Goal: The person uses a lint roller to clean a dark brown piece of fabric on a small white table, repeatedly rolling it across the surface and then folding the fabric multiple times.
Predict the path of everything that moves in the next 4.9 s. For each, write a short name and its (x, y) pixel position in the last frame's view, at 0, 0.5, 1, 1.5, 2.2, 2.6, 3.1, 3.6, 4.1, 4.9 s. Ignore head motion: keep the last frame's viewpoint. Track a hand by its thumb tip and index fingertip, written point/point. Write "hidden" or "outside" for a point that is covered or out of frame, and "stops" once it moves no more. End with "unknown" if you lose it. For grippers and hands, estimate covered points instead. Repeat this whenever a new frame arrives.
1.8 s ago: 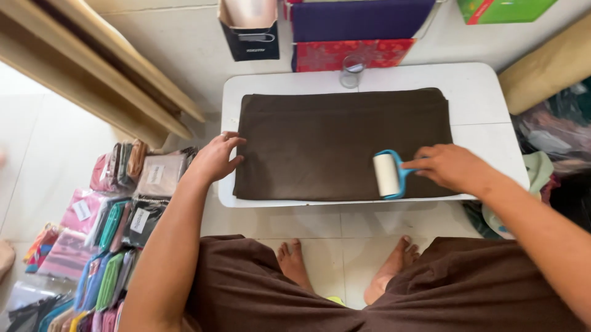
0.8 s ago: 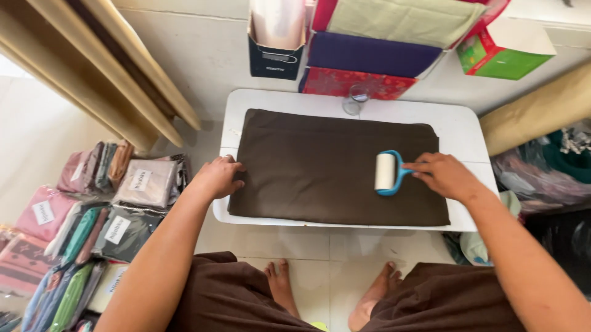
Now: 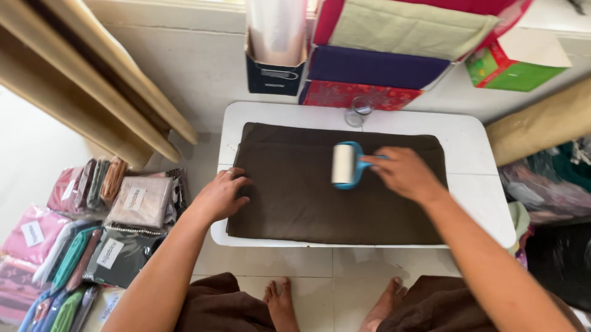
blue lint roller: (349, 165) (266, 152) (339, 161) (525, 145) (530, 62) stops
dark brown fabric: (334, 187) (334, 187) (334, 187) (334, 187) (334, 187) (344, 183) (338, 179) (339, 196) (335, 176) (330, 172)
left hand: (246, 200)/(248, 185) (242, 206)/(241, 191) (234, 205)/(236, 193) (232, 199)/(228, 193) (247, 245)/(248, 219) (242, 241)/(247, 219) (238, 222)/(238, 218) (229, 243)/(228, 242) (229, 158)/(232, 156) (276, 198)/(275, 161)
right hand: (373, 168)/(363, 161) (284, 151)/(273, 144) (356, 161)/(342, 153) (551, 163)/(540, 143) (442, 151)/(457, 146) (418, 247)/(412, 227) (424, 233)/(423, 228) (440, 232)/(435, 233) (429, 153)/(423, 151) (369, 192)/(369, 156)

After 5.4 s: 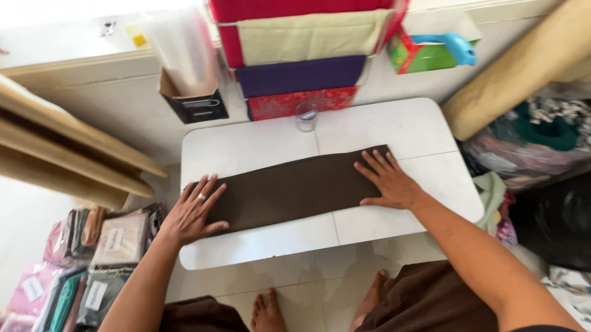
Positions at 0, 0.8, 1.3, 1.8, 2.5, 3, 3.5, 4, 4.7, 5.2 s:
blue lint roller: (449, 44) (449, 44) (382, 91) (407, 191) (320, 216) (217, 222) (225, 198) (308, 189) (369, 197) (420, 191)
left hand: (230, 227)/(225, 186) (228, 218)/(237, 207) (221, 218)/(220, 200) (212, 238)/(216, 216) (213, 240)/(213, 208) (190, 222)/(202, 193) (199, 220)/(207, 195) (204, 230)/(207, 204) (216, 232)/(222, 205) (208, 228)/(207, 195)
right hand: (359, 205)/(356, 165) (414, 51)/(478, 5) (416, 114)/(409, 83) (439, 194)/(419, 178) (337, 217)/(330, 207) (224, 221)/(220, 212) (233, 196)/(228, 188) (323, 186)/(313, 175) (389, 196)/(378, 186) (441, 193)/(429, 181)

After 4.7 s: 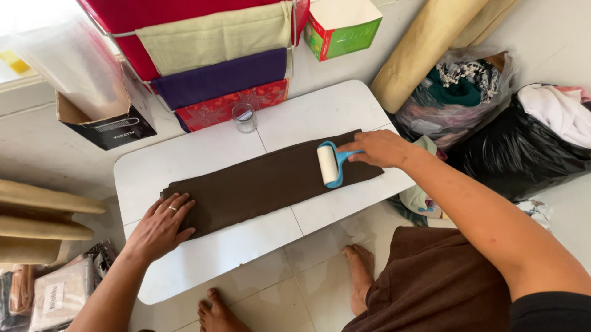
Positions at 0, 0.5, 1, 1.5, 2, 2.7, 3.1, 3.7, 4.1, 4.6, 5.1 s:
blue lint roller: (332, 163) (375, 149) (227, 196) (190, 196) (245, 173) (360, 144) (343, 127) (360, 171) (311, 157) (238, 154) (171, 207)
left hand: (191, 229)/(192, 202) (182, 229)/(173, 196) (158, 204)/(160, 184) (134, 211)/(140, 184) (169, 226)/(168, 200) (162, 223)/(162, 197) (162, 226)/(162, 199) (163, 224)/(163, 197) (169, 221)/(168, 196) (161, 220)/(154, 195) (142, 220)/(140, 197)
right hand: (350, 158)/(338, 151) (392, 146)/(380, 138) (241, 190)/(233, 184) (198, 189)/(196, 182) (261, 165)/(250, 158) (376, 134)/(380, 138) (354, 133)/(358, 124) (363, 154)/(373, 156) (327, 148)/(324, 141) (254, 152)/(252, 146) (192, 201)/(180, 196)

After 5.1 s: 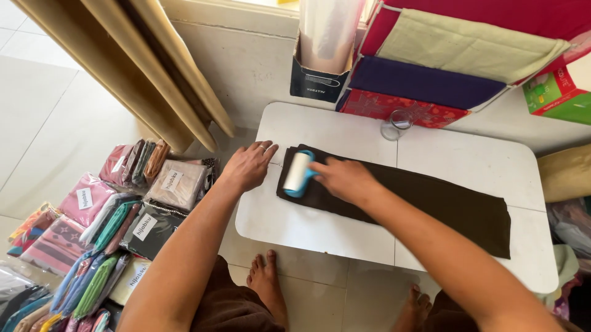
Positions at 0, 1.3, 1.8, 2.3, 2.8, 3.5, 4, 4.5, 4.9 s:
blue lint roller: (301, 173) outside outside stops
dark brown fabric: (397, 197) (397, 197) (377, 210) (373, 211) (404, 165) (379, 195) (375, 198) (375, 195) (373, 192)
left hand: (264, 167)/(273, 148) (301, 167)/(317, 149) (295, 176)/(308, 154) (289, 180)/(293, 168) (288, 157)/(286, 147) (296, 201)/(291, 191) (289, 201)/(287, 196) (288, 203)/(285, 201) (305, 194)/(309, 178)
right hand: (319, 178)/(311, 168) outside (466, 202)/(456, 179) (462, 222)/(456, 207) (510, 195)/(510, 185) (468, 224)/(475, 214) (484, 227)/(484, 223) (488, 246)/(483, 242) (454, 211)/(461, 199)

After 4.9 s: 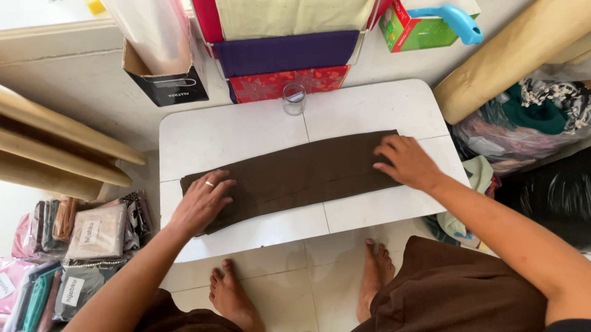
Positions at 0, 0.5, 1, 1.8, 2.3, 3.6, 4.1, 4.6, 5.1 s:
blue lint roller: (451, 18) (451, 18) (451, 18) (451, 18) (314, 51) (286, 168) (209, 181) outside outside
left hand: (232, 200)/(231, 183) (233, 215)/(238, 183) (235, 213)/(241, 196) (237, 207)/(236, 177) (243, 205)/(241, 176) (219, 196)/(209, 165) (197, 179)/(203, 150) (230, 191)/(229, 161) (229, 194)/(229, 161)
right hand: (374, 166)/(377, 152) (390, 172)/(390, 170) (403, 185)/(406, 182) (428, 4)/outside (364, 70)/(367, 62) (309, 159)/(299, 152) (231, 177)/(220, 166) (465, 3)/outside outside

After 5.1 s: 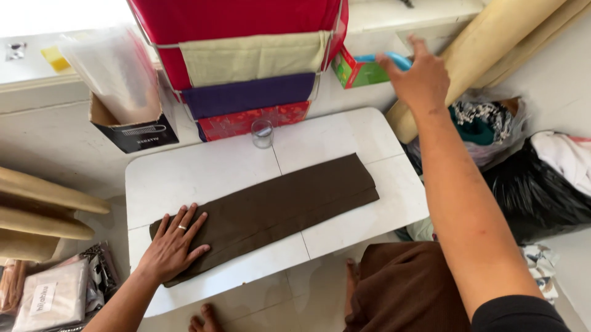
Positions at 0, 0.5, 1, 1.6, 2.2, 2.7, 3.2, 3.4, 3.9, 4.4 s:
blue lint roller: (390, 60) (368, 82) (368, 82) (368, 82) (368, 82) (368, 82) (368, 82) (368, 82) (368, 82) (351, 42)
dark brown fabric: (270, 212) (268, 213) (270, 216) (272, 213) (279, 223) (270, 215) (256, 221) (257, 219) (268, 227) (268, 227)
left hand: (207, 248)/(205, 214) (210, 253)/(210, 217) (215, 251)/(207, 214) (278, 188)/(251, 177) (210, 196)/(248, 196) (230, 205)/(219, 203) (234, 213)/(224, 198) (253, 231)/(233, 203) (182, 245)/(190, 208) (219, 252)/(217, 228)
right hand: (378, 53)/(408, 40) (344, 162)/(366, 157) (350, 176)/(356, 172) (352, 165)/(356, 163) (251, 217)/(254, 207) (294, 178)/(295, 175) (265, 218)/(263, 193) (268, 216)/(266, 191) (353, 72)/(390, 43) (373, 73)/(373, 40)

